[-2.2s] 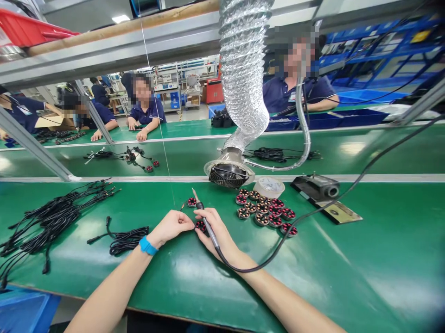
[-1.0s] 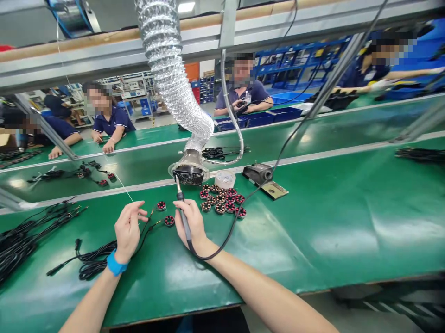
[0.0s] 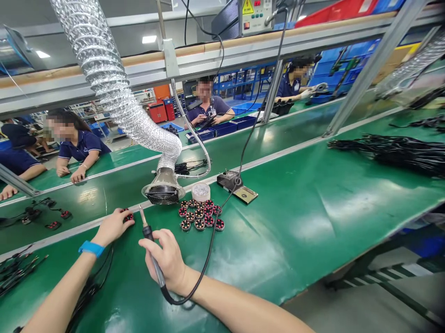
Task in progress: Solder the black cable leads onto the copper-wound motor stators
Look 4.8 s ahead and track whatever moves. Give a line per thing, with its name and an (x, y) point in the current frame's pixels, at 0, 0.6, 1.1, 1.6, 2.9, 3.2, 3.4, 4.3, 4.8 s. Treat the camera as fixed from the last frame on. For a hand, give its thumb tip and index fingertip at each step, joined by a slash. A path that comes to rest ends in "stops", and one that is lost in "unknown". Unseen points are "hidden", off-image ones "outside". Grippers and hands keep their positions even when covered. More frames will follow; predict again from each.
soldering iron: (153, 253) (155, 251) (151, 258) (150, 257) (152, 251) (153, 248) (167, 240) (214, 223) (218, 249)
thin solder wire: (106, 202) (110, 190) (68, 221) hidden hidden (111, 182) (97, 193) (72, 228) (50, 258)
coiled black cable: (90, 290) (116, 241) (104, 253) hidden (42, 216) stops
copper-wound motor stator: (129, 217) (132, 190) (118, 198) hidden outside stops
copper-wound motor stator: (126, 214) (120, 206) (113, 198) hidden hidden hidden hidden hidden hidden
bunch of coiled black cables: (185, 167) (185, 167) (185, 167) (185, 167) (128, 189) (109, 196) (37, 252) outside outside
left hand: (133, 219)/(133, 214) (139, 192)/(133, 186) (109, 235)/(95, 250) unknown
right hand: (153, 249)/(139, 241) (158, 248)/(141, 242) (151, 251)/(136, 247) (150, 250)/(136, 247) (155, 243)/(141, 240) (156, 239)/(142, 237) (160, 229)/(153, 227) (198, 213)/(200, 209) (205, 241)/(203, 236)

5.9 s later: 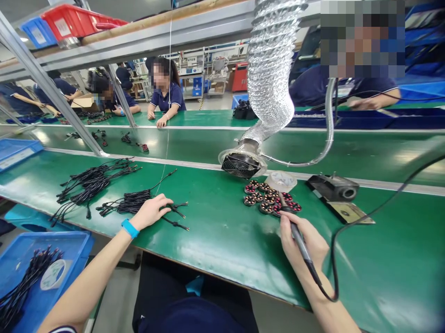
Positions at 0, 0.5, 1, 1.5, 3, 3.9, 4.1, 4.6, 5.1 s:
soldering iron: (297, 235) (296, 234) (267, 216) (252, 211) (228, 199) stops
thin solder wire: (166, 157) (166, 152) (162, 173) (175, 152) (209, 152) (192, 154) (194, 150) (188, 153) (189, 148)
left hand: (170, 208)/(172, 207) (166, 182)/(166, 178) (167, 203)/(169, 204) (169, 193)/(171, 190) (214, 193)/(219, 195) (216, 195)/(212, 199) (214, 187)/(210, 191) (212, 185)/(208, 190) (205, 180)/(202, 183)
right hand: (284, 219)/(280, 215) (284, 218)/(280, 214) (263, 217)/(256, 201) (252, 217)/(241, 202) (217, 202)/(218, 186) stops

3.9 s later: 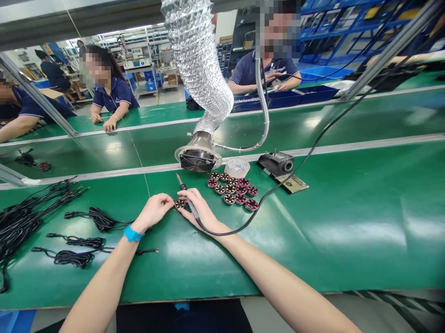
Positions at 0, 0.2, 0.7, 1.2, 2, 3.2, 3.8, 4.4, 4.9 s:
soldering iron: (191, 203) (190, 203) (190, 203) (190, 202) (190, 198) (191, 200) (191, 200) (182, 209) (186, 203)
thin solder wire: (140, 162) (140, 158) (135, 163) (134, 157) (142, 156) (144, 157) (150, 158) (146, 159) (146, 157)
copper-wound motor stator: (180, 203) (180, 203) (180, 203) (180, 203) (174, 204) (174, 204) (174, 204) (169, 210) (175, 204)
left hand: (177, 203)/(175, 208) (172, 195)/(170, 200) (170, 194)/(169, 198) (161, 190)/(161, 193) (171, 204)/(170, 209) (173, 204)/(175, 208) (173, 205)/(176, 208) (174, 211)/(177, 213) (173, 211)/(173, 214)
right hand: (181, 208)/(177, 195) (181, 208)/(177, 195) (181, 208)/(178, 194) (181, 208)/(177, 195) (176, 202)/(176, 188) (176, 204)/(178, 190) (176, 205)/(179, 190) (172, 213)/(166, 201) (178, 206)/(173, 196)

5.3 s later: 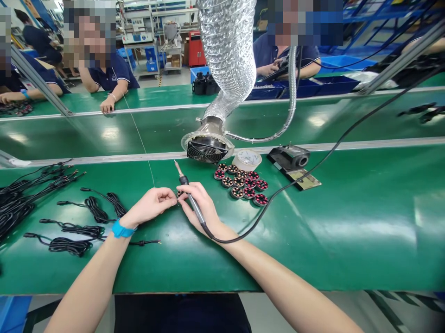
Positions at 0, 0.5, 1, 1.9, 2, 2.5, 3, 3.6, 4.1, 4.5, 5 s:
soldering iron: (192, 198) (210, 191) (208, 197) (210, 195) (210, 195) (204, 193) (185, 190) (188, 190) (184, 191) (186, 192) (213, 202)
left hand: (180, 201)/(176, 206) (175, 191)/(170, 196) (175, 191)/(171, 196) (175, 190)/(171, 195) (176, 190)/(171, 195) (175, 192)/(171, 196) (172, 192)/(171, 197) (173, 193)/(172, 198) stops
right hand: (183, 200)/(176, 189) (197, 185)/(191, 183) (193, 191)/(187, 193) (196, 188)/(189, 190) (196, 188)/(190, 191) (192, 186)/(186, 182) (178, 193)/(169, 181) (180, 193)/(172, 179) (178, 192)/(168, 181) (179, 191)/(170, 179) (200, 196)/(194, 198)

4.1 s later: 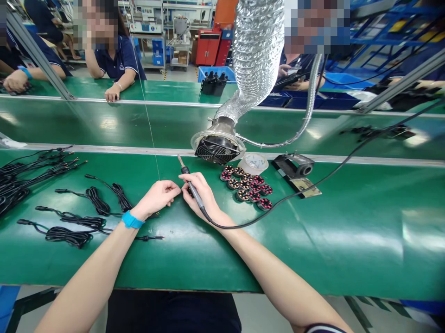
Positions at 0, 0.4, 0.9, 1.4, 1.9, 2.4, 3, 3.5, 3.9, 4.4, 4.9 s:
soldering iron: (193, 189) (196, 190) (224, 202) (222, 205) (225, 202) (223, 202) (224, 204) (224, 203) (224, 202) (208, 198) (195, 197)
right hand: (187, 189)/(178, 177) (188, 188)/(181, 175) (212, 195)/(204, 196) (206, 197)/(198, 199) (210, 194)/(203, 196) (208, 193)/(201, 193) (209, 195)/(202, 199) (208, 195)/(201, 199) (209, 194)/(202, 196) (198, 191)/(191, 185) (191, 194)/(182, 183)

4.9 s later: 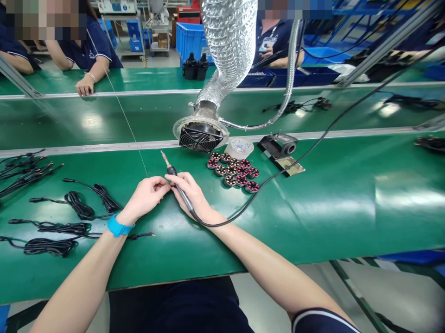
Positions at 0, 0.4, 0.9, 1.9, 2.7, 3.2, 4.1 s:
soldering iron: (180, 190) (181, 190) (180, 191) (191, 187) (197, 186) (211, 198) (214, 193)
right hand: (176, 187)/(165, 177) (177, 188)/(166, 179) (176, 191)/(165, 182) (180, 189)/(178, 174) (185, 182)/(184, 173) (197, 187)/(187, 194) (201, 182)/(191, 187)

